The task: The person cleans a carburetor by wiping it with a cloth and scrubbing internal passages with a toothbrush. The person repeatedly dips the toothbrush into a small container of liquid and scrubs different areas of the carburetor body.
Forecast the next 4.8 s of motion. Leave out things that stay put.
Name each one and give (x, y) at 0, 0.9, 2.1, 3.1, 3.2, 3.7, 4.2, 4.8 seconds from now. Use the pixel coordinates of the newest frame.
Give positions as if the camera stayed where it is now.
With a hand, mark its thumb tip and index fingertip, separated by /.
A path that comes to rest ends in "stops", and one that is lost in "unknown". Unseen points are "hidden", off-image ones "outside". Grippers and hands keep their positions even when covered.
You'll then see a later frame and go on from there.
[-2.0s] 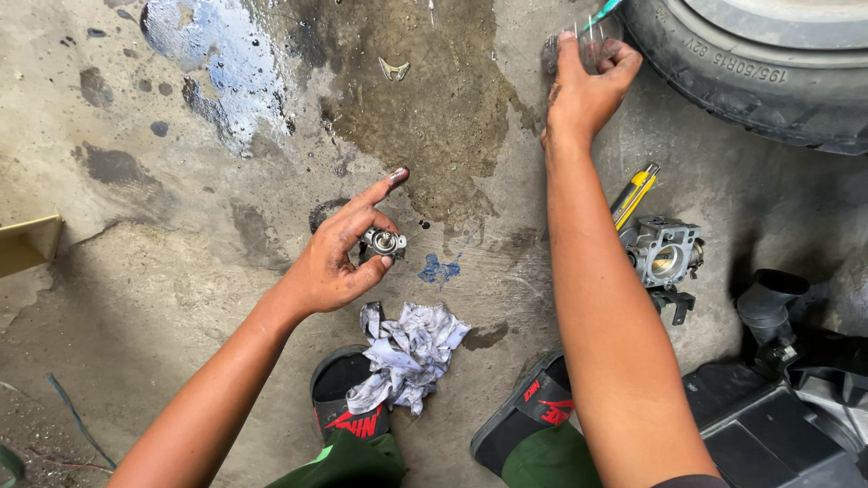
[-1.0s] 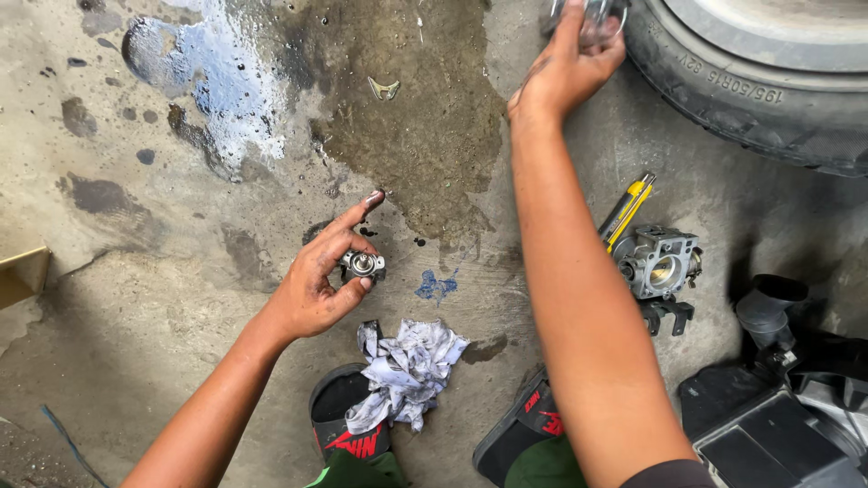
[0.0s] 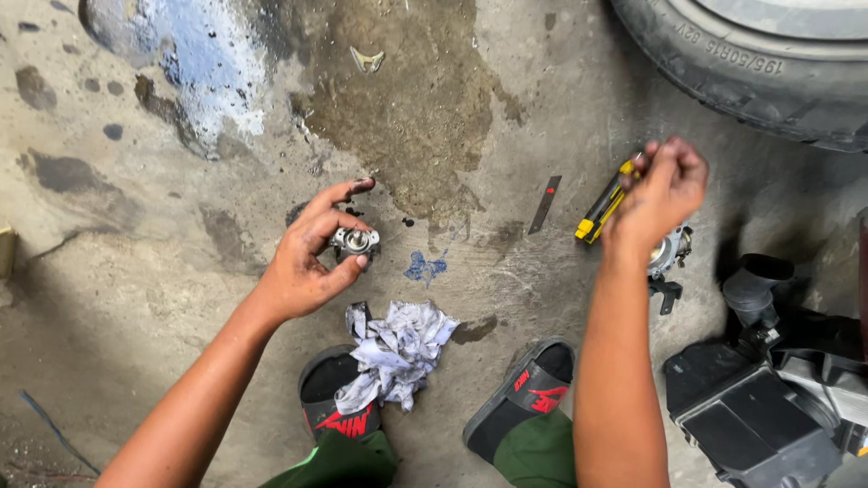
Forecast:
small metal carburetor body: (355, 243) (407, 301) (434, 360) (423, 350) (421, 350) (422, 349) (422, 354) (430, 353)
loose cutter blade with red mark: (545, 205) (536, 196) hidden (449, 401) stops
left hand: (365, 259)/(365, 233) (413, 323)/(418, 288) (451, 386)/(448, 345) (440, 376)/(430, 332) (438, 375)/(428, 330) (442, 379)/(432, 331) (441, 383)/(435, 332) (444, 373)/(437, 328)
right hand: (678, 130)/(679, 136) (534, 200)/(549, 193) (507, 386)/(481, 362) (481, 376)/(459, 359) (479, 375)/(459, 357) (459, 365)/(459, 354) (456, 364)/(457, 353) (465, 367)/(459, 352)

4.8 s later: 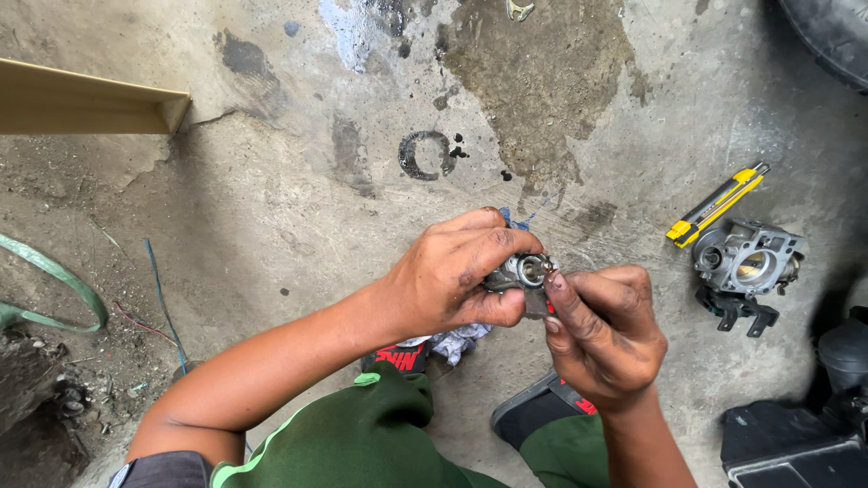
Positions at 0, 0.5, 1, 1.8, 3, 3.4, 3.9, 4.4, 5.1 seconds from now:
small metal carburetor body: (519, 272) (520, 273) (506, 247) (521, 266) (527, 274) (529, 288) (499, 258) (493, 304) (501, 353)
loose cutter blade with red mark: (540, 304) (561, 296) (516, 363) hidden hidden hidden hidden hidden hidden
left hand: (527, 298)/(534, 248) (531, 305)/(534, 252) (516, 270)/(518, 228) (533, 291)/(532, 247) (528, 305)/(529, 253) (531, 320)/(530, 270) (516, 282)/(517, 247) (490, 329)/(504, 280) (510, 328)/(513, 319)
right hand: (542, 306)/(548, 279) (570, 308)/(574, 274) (541, 341)/(527, 341) (551, 284)/(563, 267) (550, 291)/(557, 278) (543, 296)/(559, 287) (582, 259)/(590, 239) (519, 285)/(516, 260) (587, 305)/(577, 288)

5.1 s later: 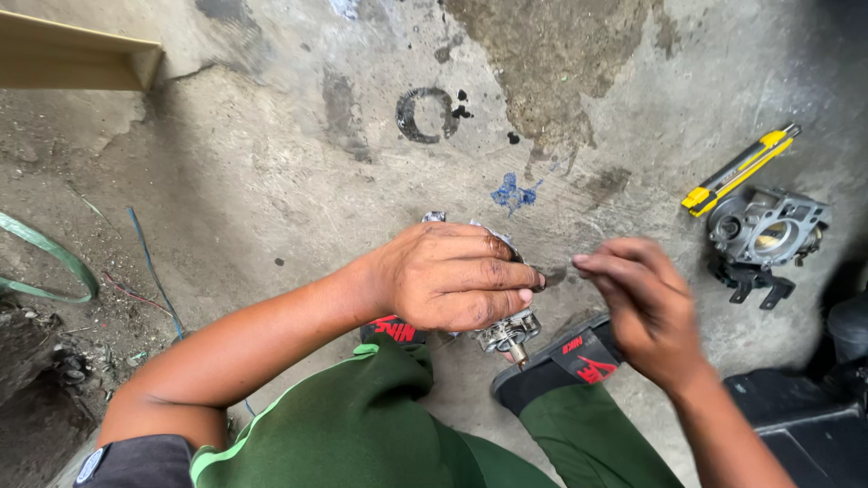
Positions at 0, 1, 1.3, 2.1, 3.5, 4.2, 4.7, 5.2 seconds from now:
small metal carburetor body: (506, 329) (516, 342) (517, 342) (515, 366) (503, 309) (484, 258) (469, 226) (432, 220)
loose cutter blade with red mark: hidden hidden hidden hidden (547, 294) (545, 258) (543, 242) (509, 229)
left hand: (516, 304)/(520, 295) (520, 324)/(532, 306) (516, 338)/(532, 306) (518, 405)/(518, 329) (491, 369)/(507, 297) (499, 308)/(498, 246) (460, 258)/(445, 228) (430, 253)/(404, 226)
right hand: (596, 277)/(586, 260) (575, 336)/(557, 313) (579, 334)/(558, 315) (562, 350)/(557, 340) (552, 319)/(540, 275) (532, 213)/(543, 177) (510, 184)/(455, 182) (526, 240)/(526, 256)

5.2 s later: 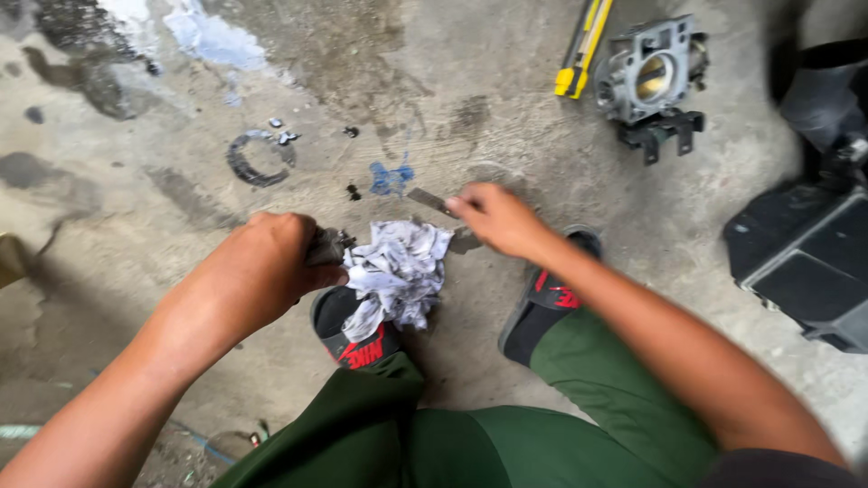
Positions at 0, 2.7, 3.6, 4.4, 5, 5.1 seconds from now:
small metal carburetor body: (324, 247) (279, 150) (335, 110) (334, 111) (283, 130) (273, 136)
teal-handled toothbrush: hidden hidden (376, 81) (405, 95) (422, 120) (429, 118)
left hand: (338, 277)/(303, 266) (316, 152)/(280, 135) (375, 131)/(316, 92) (372, 123)/(321, 92) (348, 142)/(268, 112) (334, 147)/(266, 116)
right hand: (453, 203)/(466, 217) outside (415, 77)/(392, 69) (434, 95)/(435, 84) (439, 126)/(450, 111) (447, 126)/(457, 111)

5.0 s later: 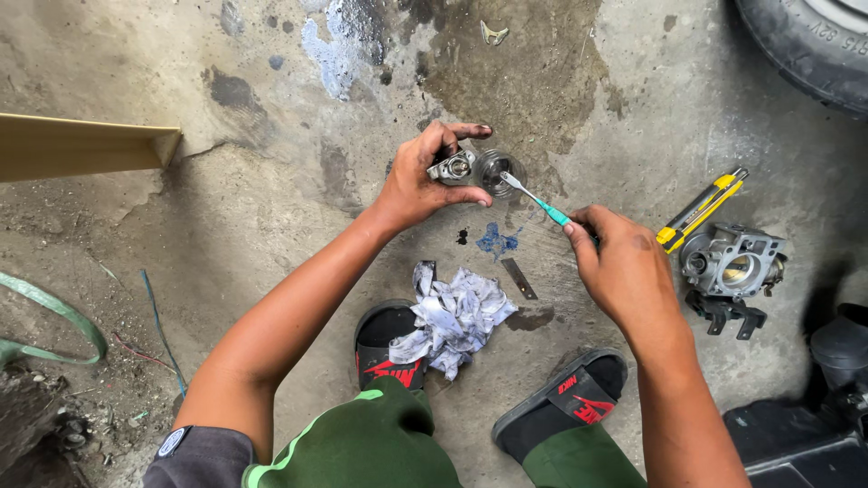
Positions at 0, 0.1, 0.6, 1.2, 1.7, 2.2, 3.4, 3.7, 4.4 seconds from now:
small metal carburetor body: (453, 168) (447, 169) (465, 203) (478, 228) (483, 219) (479, 232) (484, 222) (478, 238) (474, 236)
teal-handled toothbrush: (553, 213) (560, 214) (572, 247) (562, 236) (533, 260) (525, 259) (545, 257) (568, 243) (538, 253)
left hand: (496, 201)/(452, 151) (491, 201)/(449, 153) (428, 155)/(481, 187) (463, 170)/(509, 208) (468, 173)/(505, 207) (474, 183)/(502, 200) (478, 176)/(505, 208) (487, 195)/(495, 202) (461, 184)/(488, 197)
right hand: (569, 225)/(577, 217) (575, 227)/(582, 219) (590, 264)/(586, 254) (569, 252)/(566, 245) (554, 268)/(555, 261) (550, 262)/(551, 252) (563, 251)/(569, 242) (585, 252)/(588, 245) (549, 274)/(552, 268)

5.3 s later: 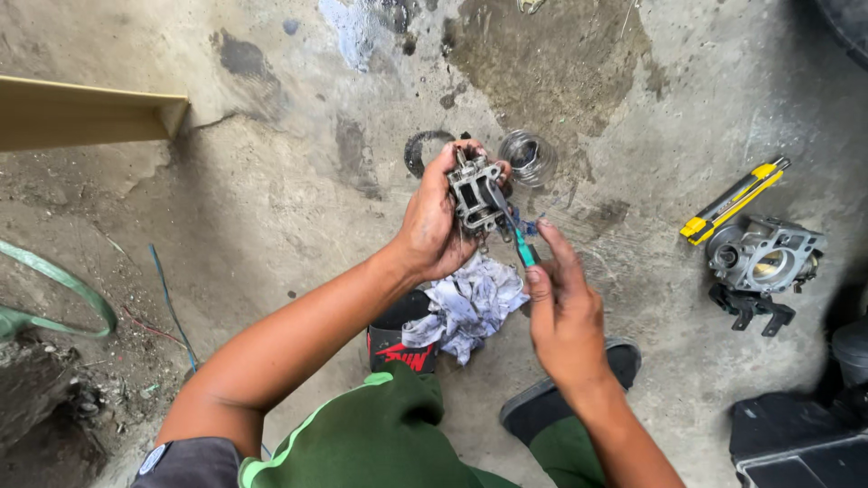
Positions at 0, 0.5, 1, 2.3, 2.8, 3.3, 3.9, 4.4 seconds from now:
small metal carburetor body: (476, 194) (459, 177) (458, 179) (476, 198) (464, 177) (468, 192) (471, 190) (464, 198)
teal-handled toothbrush: (523, 251) (485, 223) (474, 259) (525, 244) (516, 258) (501, 223) (477, 233) (493, 239)
left hand: (449, 143)/(480, 149) (407, 130)/(464, 143) (400, 145)/(461, 141) (424, 133)/(493, 157) (426, 141)/(468, 146) (414, 128)/(478, 148) (419, 136)/(482, 157) (409, 141)/(473, 156)
right hand: (534, 269)/(536, 231) (503, 278)/(494, 228) (485, 281)/(475, 249) (549, 300)/(537, 256) (542, 302)/(532, 269) (511, 277)/(505, 232) (496, 278)/(489, 241) (511, 288)/(503, 253)

